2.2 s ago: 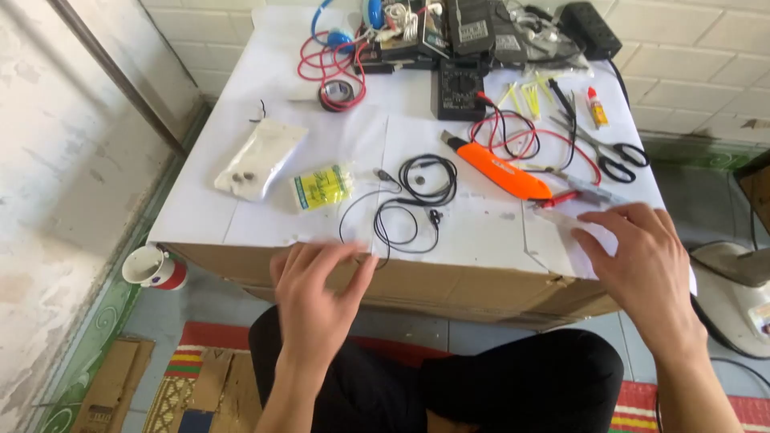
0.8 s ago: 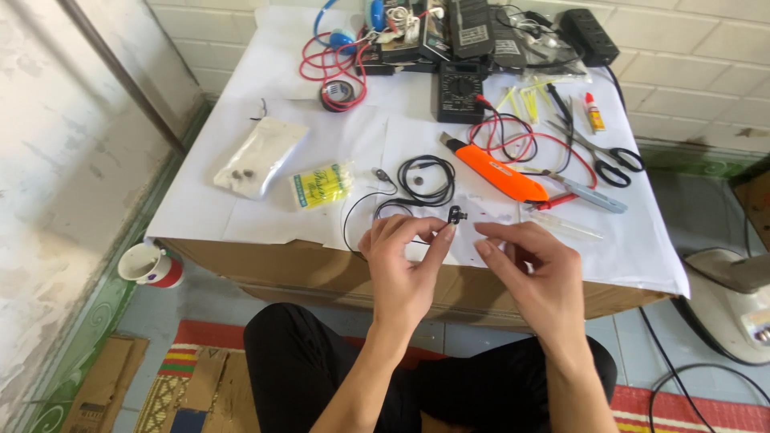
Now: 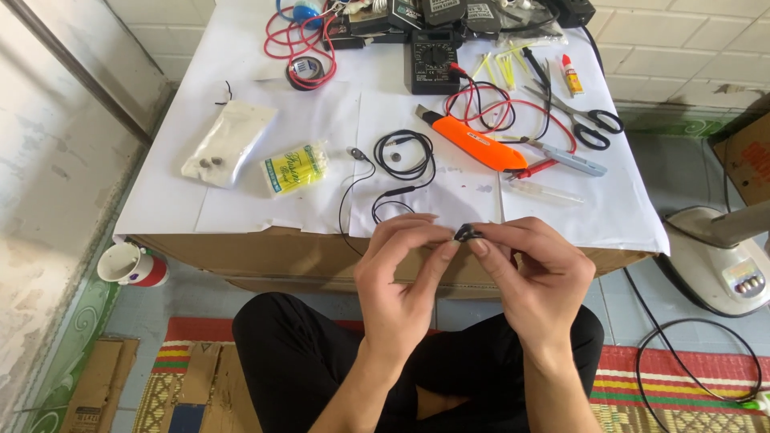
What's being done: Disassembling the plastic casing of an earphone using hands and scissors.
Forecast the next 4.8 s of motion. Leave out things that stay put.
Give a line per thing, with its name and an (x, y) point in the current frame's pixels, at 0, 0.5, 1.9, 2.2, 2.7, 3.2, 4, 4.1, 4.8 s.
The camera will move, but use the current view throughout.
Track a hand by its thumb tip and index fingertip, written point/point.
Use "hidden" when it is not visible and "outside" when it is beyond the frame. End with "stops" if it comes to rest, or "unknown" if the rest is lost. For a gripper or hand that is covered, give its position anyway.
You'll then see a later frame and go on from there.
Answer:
left hand: (459, 248)/(450, 237) (446, 261)/(445, 252) (453, 281)/(445, 253) (452, 285)/(436, 260) (458, 278)/(463, 268) (452, 279)/(455, 265) (445, 277)/(455, 254) (444, 284)/(452, 261) (434, 291)/(438, 262)
right hand: (473, 246)/(479, 227) (470, 265)/(475, 244) (470, 271)/(477, 257) (476, 277)/(479, 262) (475, 282)/(475, 268) (475, 273)/(471, 262) (470, 275)/(475, 265) (458, 276)/(466, 263) (460, 284)/(465, 273)

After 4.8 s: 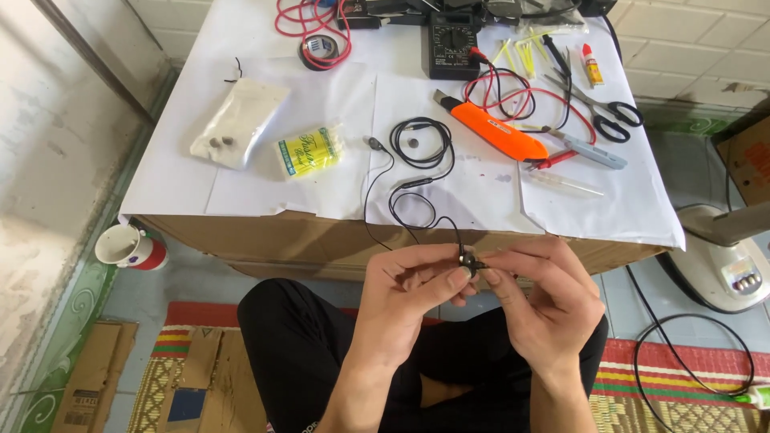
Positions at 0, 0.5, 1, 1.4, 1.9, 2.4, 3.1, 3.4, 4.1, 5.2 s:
small gray ear tip: (413, 142) (413, 142) (413, 142) (413, 142) (413, 142) (429, 179) (458, 242) (461, 243) (470, 253) (469, 278)
left hand: (461, 280)/(462, 251) (459, 277)/(472, 249) (467, 278)/(474, 245) (460, 283)/(463, 246) (408, 269)/(412, 255) (395, 262)/(392, 250) (452, 258)/(445, 242) (457, 260)/(451, 242) (465, 264)/(458, 249) (462, 287)/(460, 267)
right hand: (484, 273)/(490, 262) (484, 275)/(492, 264) (483, 275)/(496, 264) (476, 279)/(486, 268) (441, 153)/(440, 135) (416, 146)/(420, 141) (466, 243)/(453, 239) (464, 259)/(461, 238) (477, 266)/(468, 242) (480, 293)/(477, 281)

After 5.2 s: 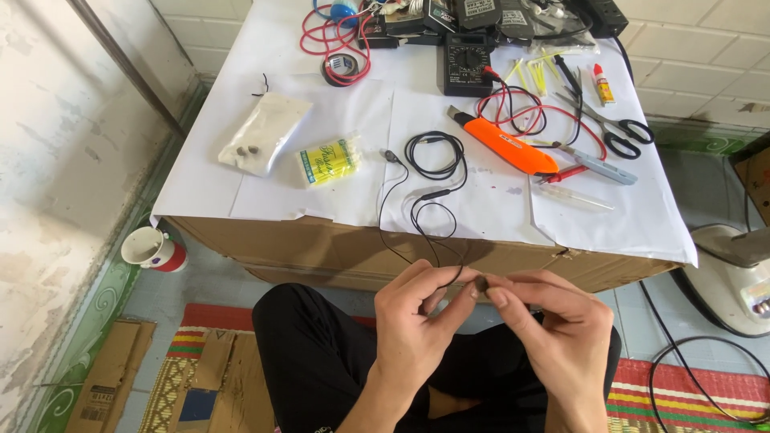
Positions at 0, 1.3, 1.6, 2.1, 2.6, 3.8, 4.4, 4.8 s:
black wired earphones: (433, 195) (440, 200) (435, 200) (430, 199) (437, 199) (452, 192) (444, 193) (445, 196)
small gray ear tip: (481, 284) (489, 295) (491, 303) (485, 283) (539, 279) (535, 294) (528, 294) (529, 292)
left hand: (474, 292)/(473, 272) (483, 298)/(481, 299) (485, 299)/(485, 307) (478, 284)/(485, 288) (471, 272)/(513, 269) (521, 295)/(518, 282) (520, 289)/(517, 273) (517, 290)/(514, 272)
right hand: (493, 299)/(490, 287) (501, 303)/(492, 291) (502, 299)/(489, 301) (482, 300)/(495, 272) (542, 287)/(553, 268) (541, 303)/(536, 279) (536, 303)/(529, 280) (538, 304)/(537, 285)

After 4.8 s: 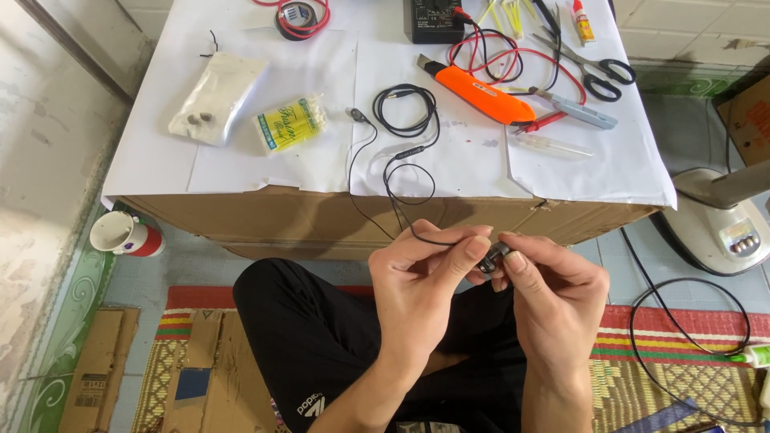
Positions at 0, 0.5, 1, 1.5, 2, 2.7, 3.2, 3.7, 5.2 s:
black wired earphones: (409, 153) (410, 153) (410, 152) (407, 155) (412, 157) (383, 174) (370, 173) (383, 176) (379, 180)
small gray ear tip: (503, 249) (505, 246) (514, 252) hidden hidden hidden (436, 147) stops
orange utility knife: (481, 95) (481, 95) (481, 95) (481, 95) (481, 95) (481, 95) (481, 95) (462, 85) (468, 131)
left hand: (485, 246)/(483, 228) (484, 249)/(482, 233) (487, 252)/(481, 230) (490, 259)/(482, 235) (498, 278)/(488, 257) (398, 228)/(407, 208) (381, 251)/(388, 218) (371, 249)/(384, 244) (380, 274)/(399, 273)
right hand: (511, 260)/(509, 241) (512, 256)/(509, 238) (524, 257)/(520, 243) (506, 290)/(512, 248) (492, 298)/(515, 273) (471, 166)/(476, 155) (588, 136)/(593, 121) (478, 114)/(480, 81) (556, 26)/(565, 33)

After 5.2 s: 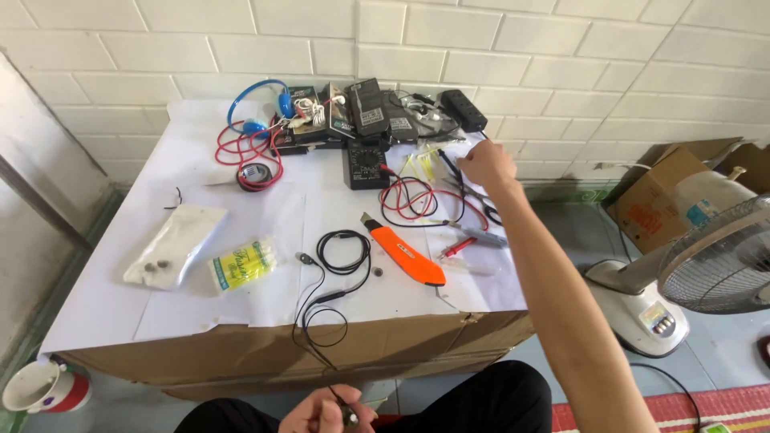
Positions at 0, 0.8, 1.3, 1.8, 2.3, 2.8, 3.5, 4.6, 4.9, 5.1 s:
black wired earphones: (328, 297) (335, 278) (335, 267) (318, 279) (329, 262) stops
black-handled scissors: (486, 204) hidden hidden hidden (467, 210) (478, 196) (474, 180) (480, 185) (484, 191) (489, 192)
metal tweezers: hidden (462, 139) (456, 154) (450, 170) (449, 178) (487, 157) (517, 139) (509, 153) stops
black multimeter probe: (450, 166) (448, 167) (439, 178) (442, 182) (438, 183) (497, 188) (498, 146) (503, 176) (514, 192) (515, 190)
left hand: (331, 404)/(352, 399) (330, 311)/(334, 304) (331, 298)/(338, 293) (364, 275)/(370, 262) (492, 225)/(473, 240) (491, 222)/(467, 202) (475, 204)/(449, 194) (508, 201)/(443, 196) (521, 209)/(450, 206) (528, 203)/(454, 205)
right hand: (462, 163)/(469, 167) (464, 138)/(473, 130) (451, 150)/(453, 143) (450, 176)/(452, 176) (454, 176)/(460, 167) (497, 152)/(502, 148) (529, 131)/(524, 134) (525, 149)/(526, 149) (527, 147)/(530, 142) (525, 142)/(528, 134)

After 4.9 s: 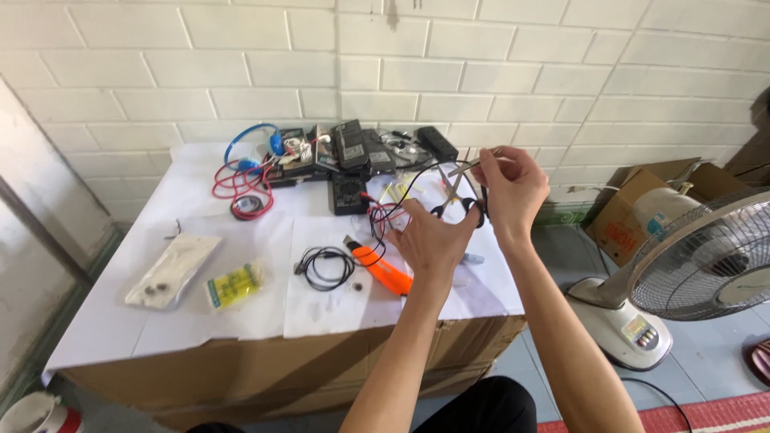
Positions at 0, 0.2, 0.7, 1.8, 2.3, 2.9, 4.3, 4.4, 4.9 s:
black wired earphones: (325, 267) (325, 267) (325, 267) (332, 252) (336, 274) (340, 296) (354, 296) (354, 296) (349, 292)
black-handled scissors: (455, 195) (459, 195) (452, 216) (422, 210) stops
metal tweezers: (472, 166) (472, 163) (471, 154) (440, 240) (441, 296) (405, 395) (455, 381) (464, 354) (474, 362)
black multimeter probe: (484, 196) (484, 195) (472, 227) stops
left hand: (485, 207)/(428, 210) (489, 201)/(431, 209) (480, 216)/(420, 211) (361, 224)/(382, 210) (389, 280)/(383, 266) (380, 357)/(378, 337) (409, 348)/(437, 362) (408, 348)/(439, 346) (393, 337)/(395, 390)
right hand: (486, 155)/(490, 152) (484, 151)/(487, 145) (472, 144)/(481, 141) (464, 247)/(441, 247) (410, 300)/(414, 287) (408, 340)/(398, 350) (429, 357)/(427, 344) (430, 371)/(437, 344) (471, 371)/(478, 342)

